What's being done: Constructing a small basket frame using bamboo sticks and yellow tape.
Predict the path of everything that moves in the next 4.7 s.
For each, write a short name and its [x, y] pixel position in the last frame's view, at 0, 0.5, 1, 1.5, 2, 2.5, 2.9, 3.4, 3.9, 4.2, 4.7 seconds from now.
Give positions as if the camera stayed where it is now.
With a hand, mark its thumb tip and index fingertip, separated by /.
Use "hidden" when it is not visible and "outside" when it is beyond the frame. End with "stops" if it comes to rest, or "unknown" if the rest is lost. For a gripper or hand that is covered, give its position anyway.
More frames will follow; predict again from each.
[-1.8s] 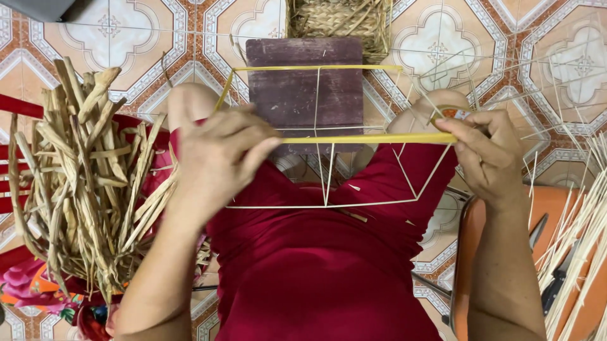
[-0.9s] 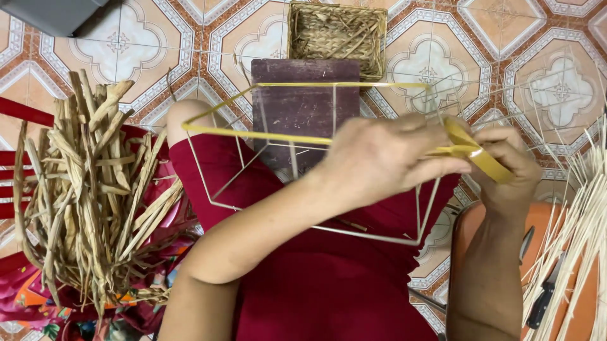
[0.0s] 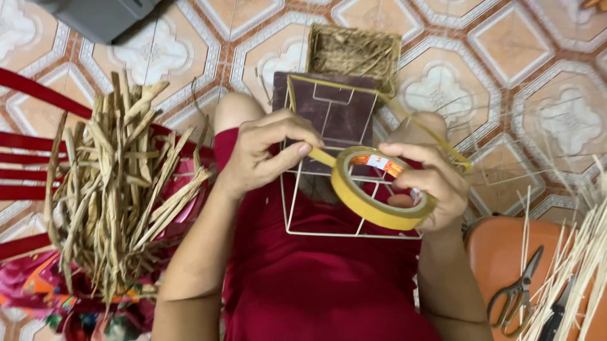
white rectangular basket frame with yellow taped edges: [346, 161] [346, 160] [356, 162] [357, 165] [356, 165] [341, 148] [353, 122] [347, 117] [358, 120] stops
roll of yellow tape: [383, 188] [488, 199] [496, 183] [469, 180] [411, 178] [424, 151] [383, 122] [375, 134] [474, 169] [456, 169] [384, 159]
left hand: [309, 146]/[315, 142] [293, 154]/[293, 151] [286, 157]/[289, 150] [291, 158]/[280, 146] [325, 164]/[318, 164] [402, 144]/[412, 132] [313, 141]/[317, 166] [311, 141]/[324, 158] [316, 151]/[318, 172] [318, 153]/[316, 169] [346, 170]/[341, 159]
right hand: [387, 202]/[398, 178] [538, 249]/[511, 207] [490, 178]/[499, 177] [455, 170]/[454, 175] [447, 187]/[424, 189] [446, 158]/[420, 160] [364, 114]/[372, 121] [345, 127]/[364, 123] [447, 161]/[468, 156] [431, 163]/[450, 160] [418, 168]/[398, 161]

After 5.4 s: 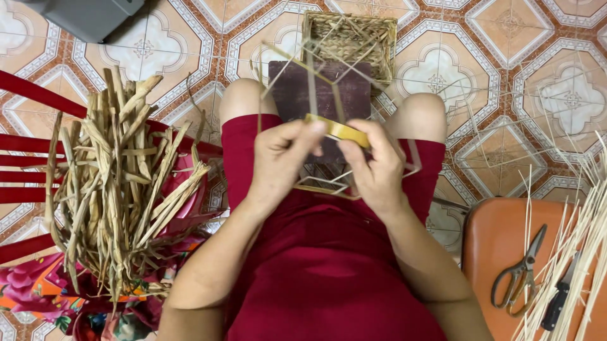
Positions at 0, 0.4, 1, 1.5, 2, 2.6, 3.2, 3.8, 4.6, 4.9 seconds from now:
white rectangular basket frame with yellow taped edges: [332, 118] [334, 112] [329, 116] [339, 113] [350, 120] [346, 119] [343, 123] [333, 143] [341, 132] [353, 132]
roll of yellow tape: [340, 132] [315, 143] [322, 129] [480, 141] [467, 158] [422, 144] [435, 160] [348, 131] [487, 163] [506, 136]
left hand: [323, 133]/[324, 148] [274, 141]/[290, 169] [291, 144]/[276, 139] [283, 142]/[280, 139] [287, 150]/[290, 147] [329, 153]/[323, 144] [414, 159]/[418, 150] [299, 127]/[292, 131] [255, 141]/[257, 135] [255, 130]/[258, 130]
right hand: [342, 141]/[347, 129] [306, 152]/[315, 140] [315, 119]/[315, 108] [464, 147]/[464, 129] [447, 163]/[460, 154] [425, 161]/[421, 146] [436, 172]/[443, 152] [355, 142]/[368, 130] [494, 180]/[494, 164] [499, 131]/[506, 125]

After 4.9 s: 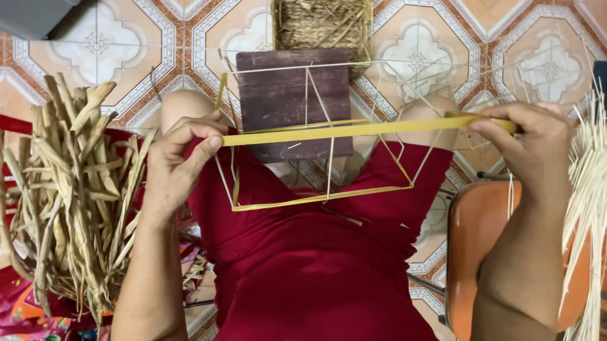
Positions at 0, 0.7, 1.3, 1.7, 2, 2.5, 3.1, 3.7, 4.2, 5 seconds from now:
white rectangular basket frame with yellow taped edges: [327, 133] [323, 133] [320, 132] [308, 134] [316, 133] [326, 144] [304, 143] [316, 149] [316, 150] [311, 143]
roll of yellow tape: [482, 123] [449, 112] [427, 117] [435, 126] [439, 136] [447, 164] [305, 194] [462, 142] [462, 147] [380, 139]
left hand: [221, 141]/[224, 140] [213, 134]/[206, 124] [323, 130]/[307, 135] [406, 135]/[411, 121] [413, 125]/[414, 115] [432, 188]/[399, 168] [256, 180]/[259, 163] [246, 175]/[246, 174] [238, 175]/[239, 181] [394, 161]/[399, 147]
right hand: [475, 118]/[481, 111] [446, 116]/[442, 103] [425, 125]/[426, 118] [427, 127]/[426, 115] [423, 141]/[428, 121] [429, 164]/[440, 155] [304, 228]/[326, 200] [456, 148]/[467, 134] [456, 154]/[466, 146] [412, 142]/[405, 142]

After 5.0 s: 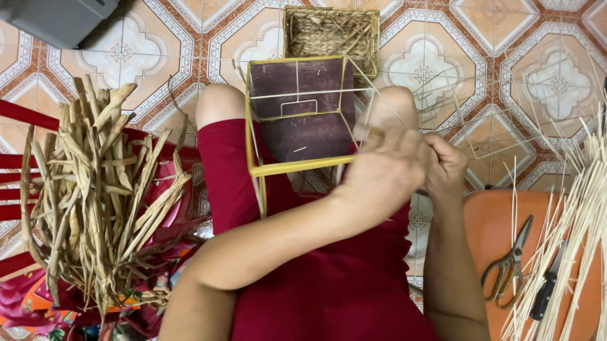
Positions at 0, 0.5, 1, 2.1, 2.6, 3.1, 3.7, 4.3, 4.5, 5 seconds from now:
white rectangular basket frame with yellow taped edges: [322, 142] [294, 148] [312, 147] [325, 141] [325, 141] [324, 138] [317, 135] [311, 137] [312, 136] [333, 131]
roll of yellow tape: [389, 142] [346, 133] [313, 122] [473, 147] [451, 136] [443, 134] [435, 130] [443, 136] [444, 138] [461, 119]
dark metal scissors: [508, 262] [508, 262] [508, 262] [508, 262] [508, 262] [508, 262] [508, 262] [508, 262] [508, 262] [525, 268]
left hand: [402, 159]/[406, 145] [344, 151]/[319, 143] [273, 104]/[276, 102] [225, 125]/[226, 122] [223, 117]/[216, 114] [336, 122]/[327, 122] [402, 129]/[412, 119] [436, 130]/[440, 126] [428, 137]/[425, 134] [438, 131]/[445, 126]
right hand: [420, 145]/[414, 146] [376, 164]/[372, 146] [308, 146]/[326, 128] [465, 145]/[473, 140] [441, 136]/[450, 124] [424, 138]/[428, 129] [432, 131]/[435, 117] [437, 146]/[449, 132] [440, 146]/[454, 135] [531, 258]/[540, 259]

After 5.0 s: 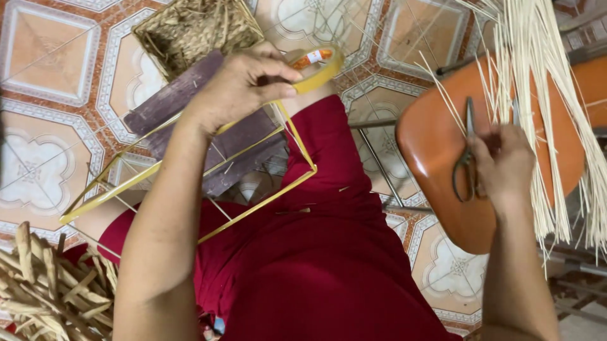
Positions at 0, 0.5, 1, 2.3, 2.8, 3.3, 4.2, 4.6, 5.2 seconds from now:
white rectangular basket frame with yellow taped edges: [199, 170] [202, 185] [195, 183] [195, 183] [152, 172] [146, 161] [161, 158] [153, 142] [81, 149]
roll of yellow tape: [311, 69] [308, 61] [310, 55] [179, 9] outside outside [25, 218] [18, 192] [114, 127]
dark metal scissors: [471, 153] [482, 148] [349, 153] [264, 64] [224, 61] [260, 158] [129, 45] [144, 28] [148, 32]
left hand: [298, 97]/[304, 85] [285, 89]/[292, 70] [294, 93]/[300, 69] [189, 20]/[172, 5] outside outside [79, 220]/[58, 218] [77, 224]/[53, 217] [86, 176]/[64, 126]
right hand: [474, 138]/[482, 134] [487, 170]/[499, 152] [350, 177]/[349, 142] [261, 96]/[267, 69] [226, 86]/[207, 42] [275, 143]/[238, 146] [137, 63]/[104, 45] [160, 62]/[132, 38] [155, 115]/[107, 73]

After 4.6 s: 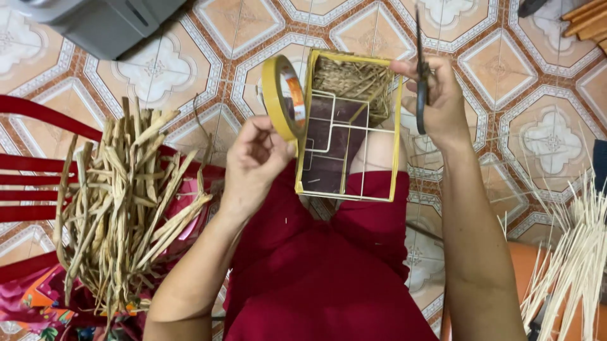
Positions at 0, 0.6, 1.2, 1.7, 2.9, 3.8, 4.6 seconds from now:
white rectangular basket frame with yellow taped edges: [347, 128] [354, 109] [355, 110] [358, 111] [364, 114] [363, 103] [363, 103]
roll of yellow tape: [284, 97] [392, 115] [395, 115] [431, 120] [423, 142] [434, 134] [462, 16]
dark metal scissors: [421, 71] [484, 94] [456, 76] [486, 70] [475, 125] [411, 196] [461, 127]
left hand: [286, 141]/[280, 125] [335, 123]/[364, 91] [328, 104]/[334, 95] [340, 104]/[338, 104] [406, 122]/[378, 107] [411, 137]/[421, 130] [466, 14]/[443, 29]
right hand: [403, 92]/[412, 71] [428, 130]/[423, 89] [423, 104]/[416, 88] [462, 95]/[434, 82] [441, 137]/[447, 123] [399, 204]/[386, 188] [426, 125]/[436, 118]

